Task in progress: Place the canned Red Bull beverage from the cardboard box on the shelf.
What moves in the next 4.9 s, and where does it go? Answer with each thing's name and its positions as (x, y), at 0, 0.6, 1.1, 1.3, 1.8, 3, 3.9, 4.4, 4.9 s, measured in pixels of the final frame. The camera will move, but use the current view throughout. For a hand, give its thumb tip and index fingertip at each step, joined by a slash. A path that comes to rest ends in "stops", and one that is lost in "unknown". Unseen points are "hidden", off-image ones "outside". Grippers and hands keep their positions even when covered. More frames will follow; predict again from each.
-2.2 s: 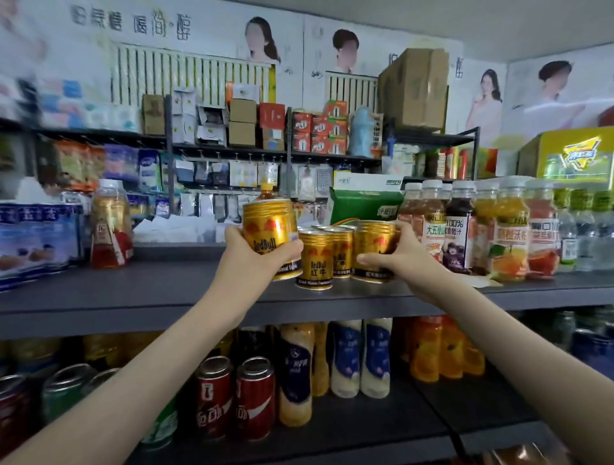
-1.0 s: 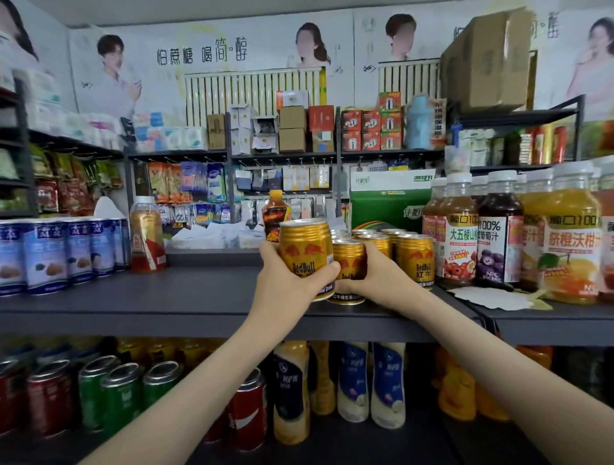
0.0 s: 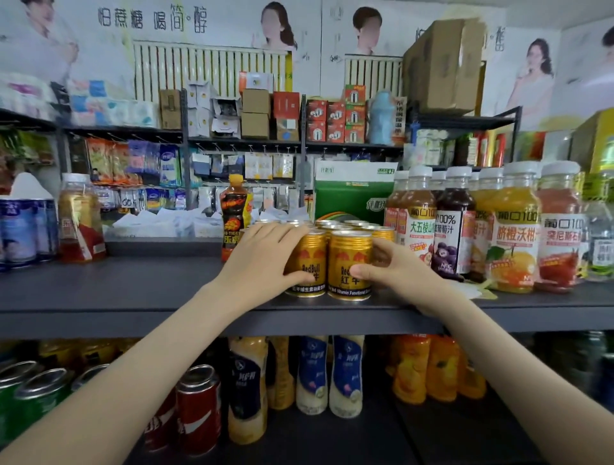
gold Red Bull can: (350, 265) (349, 261) (342, 255) stops
left hand: (319, 273)/(310, 219) (317, 269)/(310, 219) (294, 276)/(287, 240) (208, 369)/(208, 329) unknown
right hand: (348, 271)/(348, 243) (346, 264)/(353, 238) (321, 265)/(342, 220) (202, 368)/(202, 320) unknown

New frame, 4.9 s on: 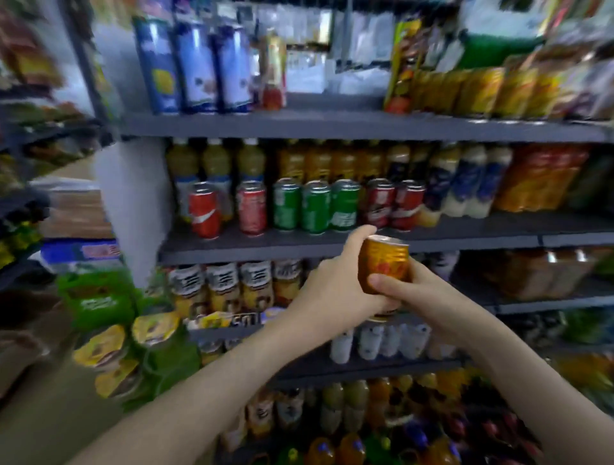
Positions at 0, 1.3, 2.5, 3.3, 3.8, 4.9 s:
gold Red Bull can: (386, 269) (595, 94) hidden hidden hidden hidden
left hand: (405, 299)/(379, 219) (530, 97)/(501, 56) (345, 285)/(318, 255) outside outside outside
right hand: (361, 281)/(361, 258) (570, 99)/(567, 86) (349, 283)/(328, 255) outside outside outside

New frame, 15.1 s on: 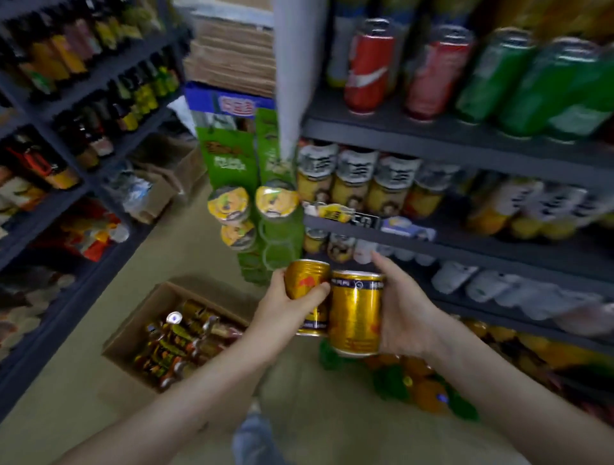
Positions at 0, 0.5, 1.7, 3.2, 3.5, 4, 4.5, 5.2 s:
gold Red Bull can: (308, 296) (509, 286) hidden hidden hidden hidden hidden outside
gold Red Bull can: (356, 313) (606, 329) hidden outside outside outside stops
left hand: (330, 284)/(310, 271) (562, 277)/(520, 261) unknown
right hand: (363, 251)/(327, 285) outside/(579, 287) unknown

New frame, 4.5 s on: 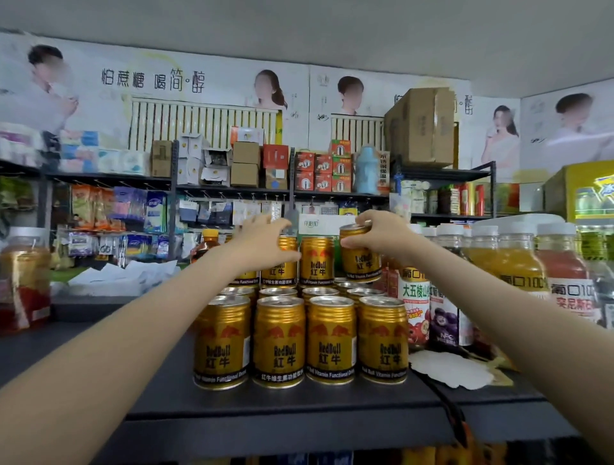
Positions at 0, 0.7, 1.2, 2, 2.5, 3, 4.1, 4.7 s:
gold Red Bull can: (361, 252) (350, 261) (344, 261) hidden hidden hidden hidden hidden
left hand: (303, 253)/(293, 217) (254, 280)/(271, 225) (245, 262)/(252, 228) unknown
right hand: (339, 241)/(354, 220) (342, 283)/(333, 230) (322, 252)/(320, 212) unknown

